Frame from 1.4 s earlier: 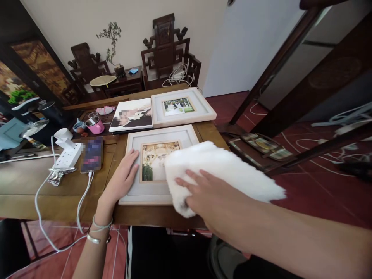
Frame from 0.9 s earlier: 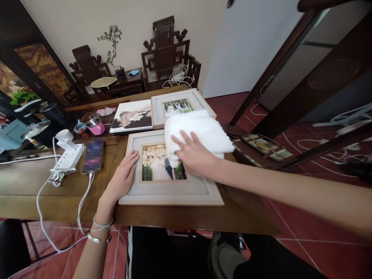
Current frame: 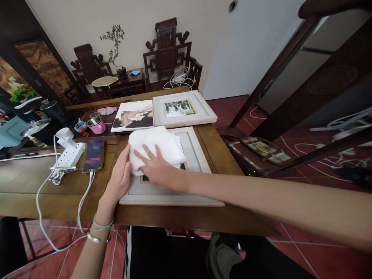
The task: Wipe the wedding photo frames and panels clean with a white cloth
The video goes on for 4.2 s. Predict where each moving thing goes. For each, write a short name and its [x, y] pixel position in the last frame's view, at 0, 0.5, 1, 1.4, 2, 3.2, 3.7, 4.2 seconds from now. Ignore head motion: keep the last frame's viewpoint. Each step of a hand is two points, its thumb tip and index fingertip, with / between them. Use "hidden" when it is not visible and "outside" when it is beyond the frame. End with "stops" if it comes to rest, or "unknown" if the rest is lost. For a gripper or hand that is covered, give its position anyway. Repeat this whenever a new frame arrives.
white fluffy cloth: [155, 149] [198, 164] [203, 164] [218, 168] [235, 175] [232, 197] stops
framed wedding photo with golden backdrop: [165, 164] [165, 164] [165, 164] [163, 164] [131, 165] [259, 93] [265, 86] [280, 49]
framed wedding photo with green garden: [180, 109] [180, 109] [180, 109] [180, 109] [180, 109] [175, 107] [179, 107] [185, 128]
left hand: [130, 162]/[130, 145] [139, 166]/[144, 158] [135, 164]/[137, 153] [135, 168]/[126, 156] [95, 177]/[91, 170] [169, 120]/[167, 121] [175, 119]/[175, 118] [145, 151]/[148, 147]
right hand: [150, 174]/[142, 171] [193, 194]/[180, 195] [196, 209]/[180, 195] [228, 196]/[201, 198] [242, 208]/[235, 220] [344, 133]/[357, 118] outside outside

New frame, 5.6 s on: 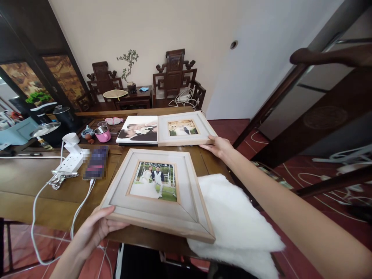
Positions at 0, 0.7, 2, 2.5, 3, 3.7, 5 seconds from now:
white fluffy cloth: [232, 220] [234, 222] [242, 224] [236, 223] [231, 206] [233, 199] [189, 154]
framed wedding photo with green garden: [155, 181] [154, 180] [142, 174] [141, 172] [142, 172] [141, 173] [163, 180]
left hand: [118, 210]/[117, 206] [115, 209]/[116, 205] [104, 205]/[106, 196] [106, 203]/[106, 199] [106, 204]/[105, 203] [108, 206]/[108, 204] [137, 175]/[135, 160]

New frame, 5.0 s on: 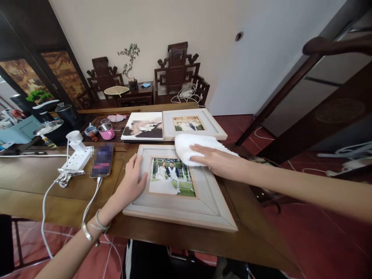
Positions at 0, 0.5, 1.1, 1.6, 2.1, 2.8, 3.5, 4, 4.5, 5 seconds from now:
white fluffy cloth: [202, 150] [210, 134] [213, 184] [208, 144] [224, 198] [176, 147] [245, 205] [209, 144] [230, 214] [207, 151]
left hand: [145, 173]/[142, 157] [147, 174]/[154, 165] stops
right hand: [215, 159]/[189, 159] [214, 149]/[193, 148] [216, 218]/[182, 201] [215, 161]/[187, 155] [230, 233]/[191, 211] [173, 159]/[158, 156] [240, 243]/[204, 223] [211, 159]/[190, 151] [218, 252]/[187, 224] [205, 169]/[185, 160]

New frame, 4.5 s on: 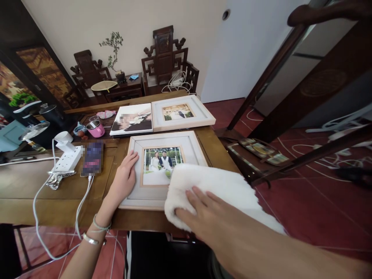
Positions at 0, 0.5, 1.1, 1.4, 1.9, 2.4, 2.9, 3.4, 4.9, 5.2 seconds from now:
white fluffy cloth: [216, 195] [193, 138] [201, 173] [193, 138] [195, 194] [189, 139] [179, 179] [174, 154] [191, 176] [162, 175]
right hand: [206, 232]/[177, 210] [192, 155]/[173, 149] [195, 205]/[170, 189] [189, 157]/[172, 149] [192, 231]/[164, 214] [186, 159]/[169, 153] [174, 212]/[154, 202] [173, 178]/[154, 172] [192, 221]/[168, 211] [156, 212]/[143, 203]

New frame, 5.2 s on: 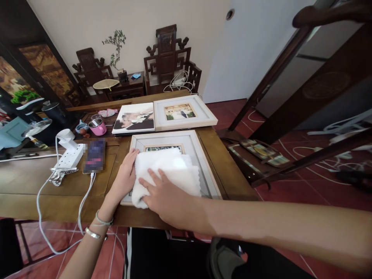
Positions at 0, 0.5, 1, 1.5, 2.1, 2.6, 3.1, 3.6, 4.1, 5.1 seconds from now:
white fluffy cloth: [165, 174] [222, 174] [173, 187] [202, 188] [237, 186] [228, 167] [212, 153] [228, 182] [197, 141] [209, 134]
right hand: [159, 209]/[146, 200] [207, 212]/[191, 206] [169, 229]/[157, 220] [192, 228]/[183, 222] [221, 223]/[216, 224] [220, 196]/[209, 198] [207, 173]/[193, 172] [210, 218]/[196, 205] [186, 158]/[176, 155] [197, 146]/[189, 152]

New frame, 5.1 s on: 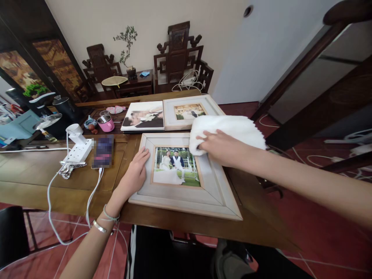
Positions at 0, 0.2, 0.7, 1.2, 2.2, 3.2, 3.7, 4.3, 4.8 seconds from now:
white fluffy cloth: [226, 135] [190, 134] [205, 133] [249, 168] [218, 174] [194, 156] [188, 139] [185, 157] [181, 157]
right hand: [212, 147]/[202, 153] [182, 151]/[174, 152] [197, 146]/[188, 149] [230, 190]/[224, 198] [208, 207]/[187, 192] [187, 179]/[170, 173] [190, 161]/[173, 160] [183, 183]/[166, 176] [178, 182]/[162, 178]

